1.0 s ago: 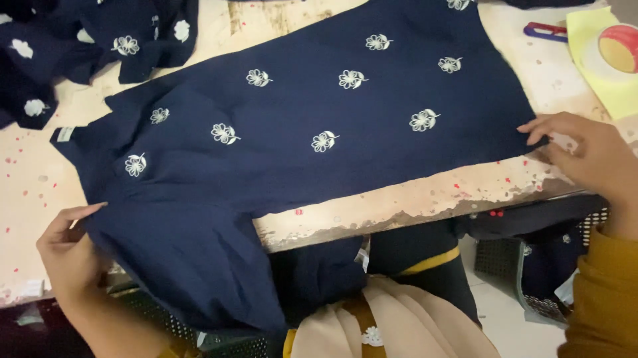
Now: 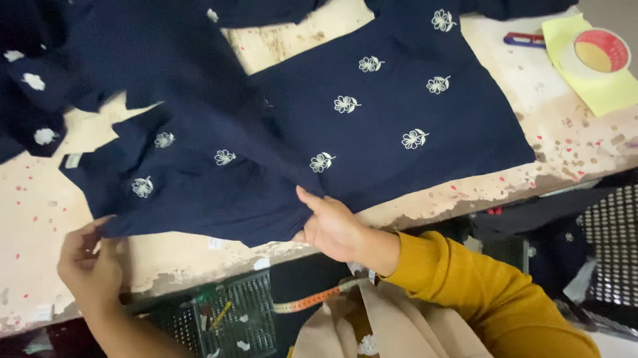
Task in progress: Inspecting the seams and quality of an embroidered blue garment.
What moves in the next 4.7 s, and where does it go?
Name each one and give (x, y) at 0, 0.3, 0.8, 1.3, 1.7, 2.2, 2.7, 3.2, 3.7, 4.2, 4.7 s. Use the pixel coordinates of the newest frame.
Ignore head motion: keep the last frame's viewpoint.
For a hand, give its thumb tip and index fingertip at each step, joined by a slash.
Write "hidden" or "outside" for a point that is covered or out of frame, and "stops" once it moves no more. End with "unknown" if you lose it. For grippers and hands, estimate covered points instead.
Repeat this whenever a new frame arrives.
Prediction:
navy garment with white embroidered flowers: (279, 134) (286, 147) (375, 118) (331, 131) (326, 140) (325, 145) (324, 145) stops
left hand: (114, 232)/(108, 220) (80, 179)/(73, 160) (409, 194)/(415, 153) (334, 210)/(311, 171) (290, 207)/(279, 181) (255, 230)/(238, 228) (251, 228)/(251, 225) (251, 240)/(255, 227) (240, 219)/(240, 224) (234, 217)/(237, 222) (231, 219)/(252, 217)
right hand: (296, 191)/(275, 193) (334, 252)/(317, 260) (458, 158)/(474, 129) (380, 226)/(370, 187) (429, 188)/(428, 167) (425, 183)/(442, 169) (429, 180)/(429, 175) (440, 194)/(432, 177) (435, 150)/(433, 155) (434, 149)/(438, 153) (399, 151)/(400, 140)

